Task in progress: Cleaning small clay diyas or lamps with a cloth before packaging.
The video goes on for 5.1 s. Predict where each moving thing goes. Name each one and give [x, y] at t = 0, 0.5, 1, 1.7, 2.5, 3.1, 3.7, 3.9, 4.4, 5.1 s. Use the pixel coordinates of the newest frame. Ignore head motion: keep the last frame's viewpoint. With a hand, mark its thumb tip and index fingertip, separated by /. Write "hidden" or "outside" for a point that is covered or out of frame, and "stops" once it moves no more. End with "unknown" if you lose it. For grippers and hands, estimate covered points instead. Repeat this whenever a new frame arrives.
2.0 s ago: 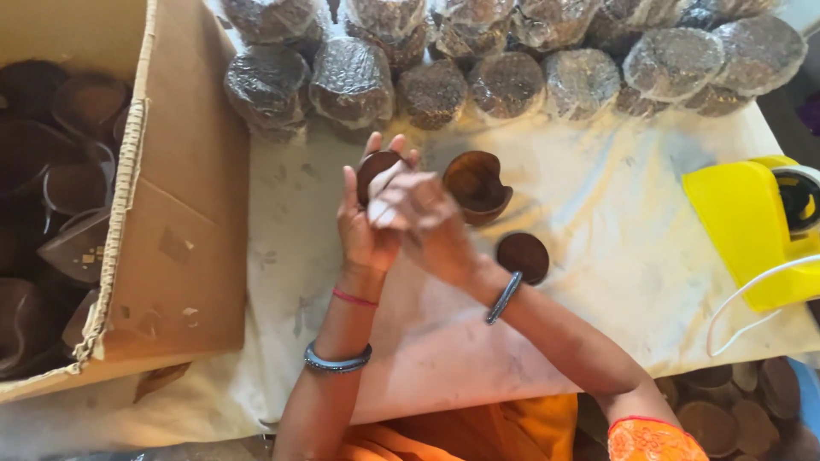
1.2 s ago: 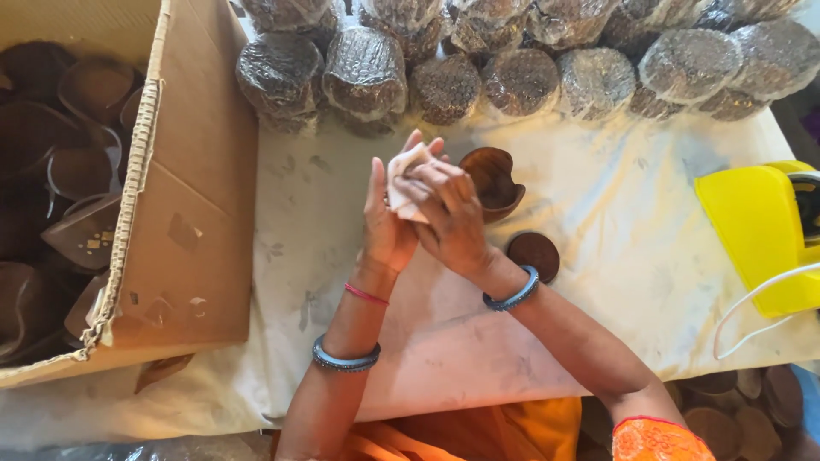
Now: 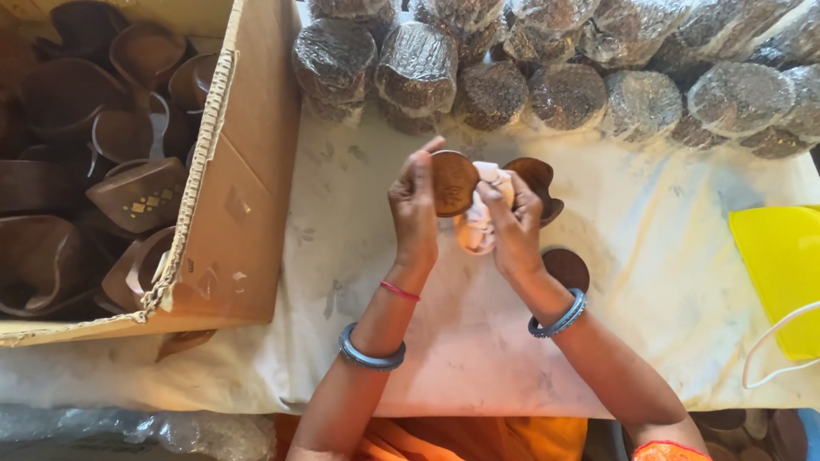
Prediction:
pale pink cloth: [484, 209] [500, 202] [515, 188] [446, 211] [482, 201] [430, 208] [443, 188] [458, 181] [479, 188] [511, 178]
round brown disc: [448, 183] [473, 155] [462, 185] [440, 190] [444, 190] [458, 184] [458, 191] [457, 194] [457, 200] [477, 176]
left hand: [424, 157]/[441, 143] [450, 166]/[460, 169] [414, 153]/[472, 139] [403, 158]/[458, 134] [405, 155]/[437, 158] [409, 164]/[466, 145] [406, 164]/[467, 146] [427, 168]/[470, 153] [457, 170]/[465, 194] [451, 169]/[455, 174]
right hand: [485, 185]/[477, 175] [502, 180]/[501, 169] [506, 171]/[504, 163] [443, 224]/[439, 197] [469, 194]/[473, 179] [437, 227]/[435, 193] [447, 209]/[440, 176] [460, 204]/[457, 169] [471, 188]/[474, 168] [497, 170]/[493, 158]

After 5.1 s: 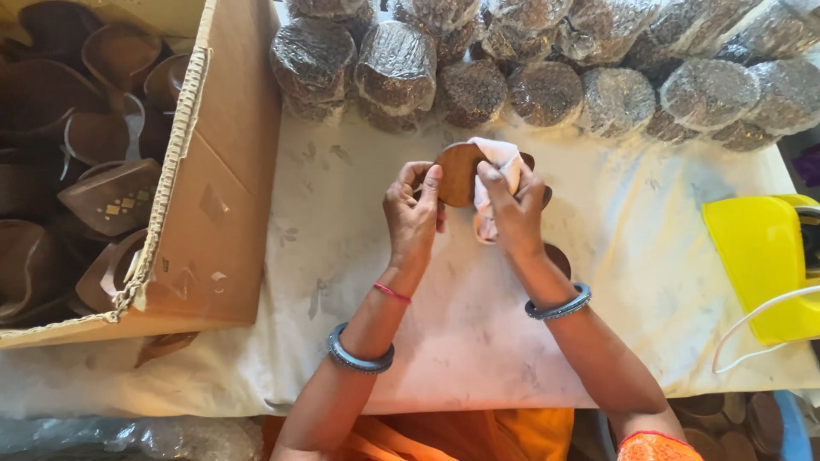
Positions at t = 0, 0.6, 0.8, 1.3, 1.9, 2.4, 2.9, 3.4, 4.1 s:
pale pink cloth: [496, 177] [430, 209] [443, 196] [481, 180] [469, 191] [434, 259] [427, 260] [401, 234] [375, 278]
round brown disc: [463, 175] [436, 177] [441, 180] [452, 187] [440, 187] [479, 179] [514, 174] [539, 191] [539, 191]
round brown disc: [552, 264] [552, 264] [552, 264] [552, 264] [552, 264] [552, 264] [552, 264] [552, 264] [536, 265]
left hand: [436, 169]/[440, 174] [406, 158]/[456, 151] [424, 168]/[461, 162] [416, 167]/[450, 157] [420, 159]/[431, 164] [465, 167]/[461, 145] [503, 173]/[501, 148] [511, 210]/[484, 160] [520, 292]/[550, 241]
right hand: [482, 169]/[478, 157] [432, 223]/[432, 195] [447, 204]/[444, 164] [477, 177]/[474, 159] [462, 184]/[454, 181] [418, 272]/[422, 271] [414, 271]/[432, 278] [411, 279]/[412, 259] [400, 307]/[369, 285]

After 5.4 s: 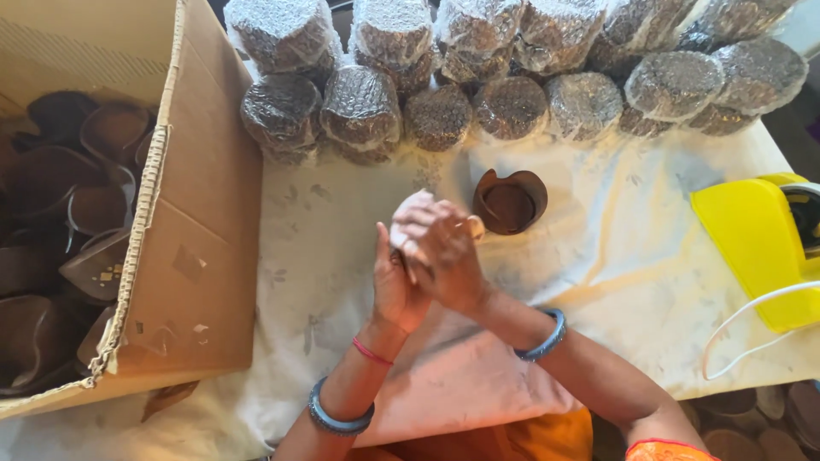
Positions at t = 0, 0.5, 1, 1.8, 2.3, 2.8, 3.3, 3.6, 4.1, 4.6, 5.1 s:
pale pink cloth: [416, 218] [414, 256] [428, 244] [426, 228] [418, 249] [437, 254] [450, 260] [474, 252] [430, 204] [456, 232] [436, 222]
round brown disc: [402, 257] [403, 241] [415, 256] [405, 241] [389, 237] [418, 256] [414, 216] [423, 242] [421, 242] [430, 241] [414, 239]
left hand: [376, 229]/[421, 215] [381, 229]/[408, 251] [399, 226]/[449, 220] [362, 217]/[411, 194] [337, 215]/[391, 188] [410, 227]/[430, 240] [380, 220]/[399, 232] [389, 214]/[435, 220] [391, 234]/[419, 229] [404, 228]/[426, 221] [387, 221]/[408, 202]
right hand: [407, 257]/[396, 235] [415, 256]/[418, 243] [445, 219]/[445, 204] [416, 251]/[407, 235] [414, 280]/[396, 261] [420, 230]/[414, 211] [438, 219]/[436, 217] [444, 224]/[444, 216] [425, 238]/[414, 210] [444, 219]/[440, 195] [427, 237]/[426, 212]

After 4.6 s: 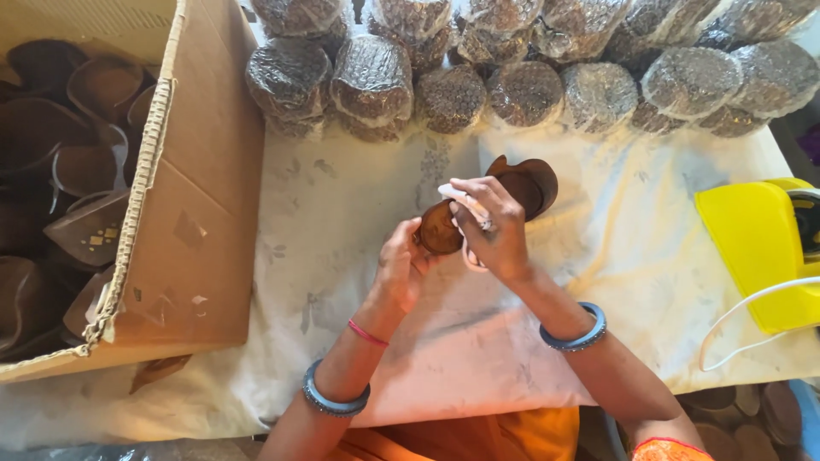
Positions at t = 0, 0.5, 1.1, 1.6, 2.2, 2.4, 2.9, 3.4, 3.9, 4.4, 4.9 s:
pale pink cloth: [469, 220] [448, 208] [418, 239] [444, 274] [475, 210] [443, 215] [437, 229] [429, 230] [442, 269] [427, 241] [463, 275]
round brown disc: [441, 228] [423, 224] [412, 225] [402, 226] [439, 218] [424, 225] [419, 217] [425, 221] [414, 214] [413, 219] [443, 220]
left hand: [413, 212]/[435, 206] [395, 204]/[418, 186] [369, 202]/[419, 181] [376, 199]/[390, 183] [407, 200]/[453, 204] [404, 202]/[441, 197] [389, 203]/[418, 181] [395, 205]/[438, 185] [393, 207]/[403, 171] [383, 203]/[421, 185] [445, 234]/[446, 210]
right hand: [458, 206]/[456, 180] [438, 223]/[439, 197] [410, 262]/[405, 228] [433, 228]/[422, 222] [460, 201]/[462, 184] [436, 230]/[433, 205] [431, 244]/[421, 220] [430, 250]/[421, 220] [432, 227]/[425, 211] [424, 263]/[415, 242] [448, 209]/[448, 196]

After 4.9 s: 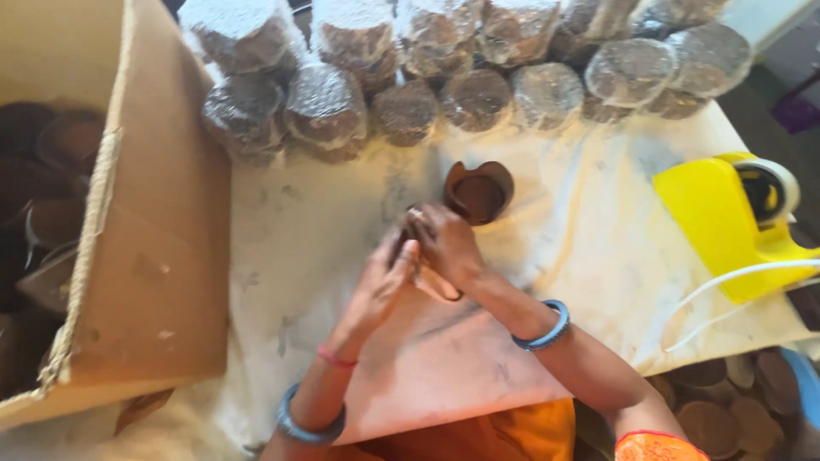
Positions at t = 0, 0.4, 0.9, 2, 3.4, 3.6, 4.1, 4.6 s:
pale pink cloth: [436, 282] [423, 291] [416, 293] [433, 274] stops
round brown disc: [411, 230] [479, 183] [485, 187] stops
left hand: [413, 244]/[415, 220] [501, 204]/[482, 142] [491, 179]/[479, 128] [449, 260]/[442, 221] [446, 260]/[444, 223] [445, 261]/[443, 224] [447, 261]/[445, 223] [451, 252]/[438, 214]
right hand: [415, 219]/[415, 207] [392, 239]/[393, 205] [394, 255]/[393, 242] [714, 397]/[720, 389] [732, 396]/[754, 401] [789, 421]/[795, 427] [623, 397]/[634, 375] [702, 449]/[711, 442]

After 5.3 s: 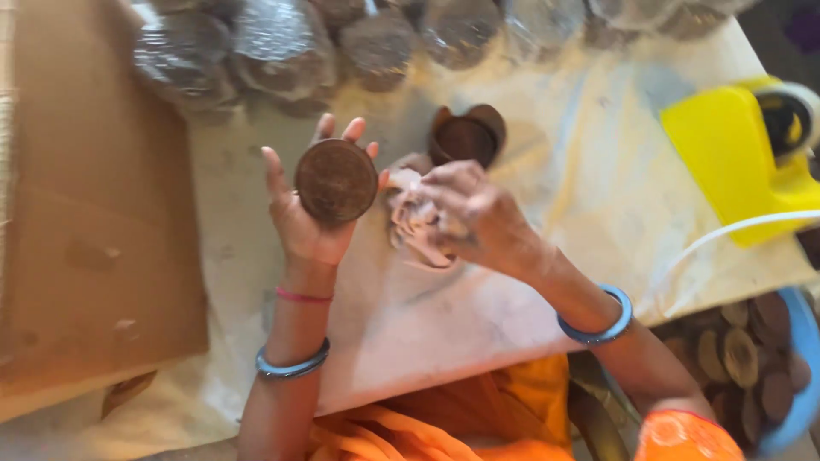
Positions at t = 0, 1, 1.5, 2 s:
pale pink cloth: [419, 218] [396, 163] [408, 164] [429, 162]
round brown disc: [336, 181] [382, 166] [378, 169] [359, 165]
left hand: [261, 151]/[329, 115] [342, 161]/[383, 150] [333, 152]/[379, 125] [321, 151]/[344, 154]
right hand: [420, 236]/[411, 189] [380, 188]/[377, 165] [405, 161]/[407, 133] [423, 158]/[421, 144]

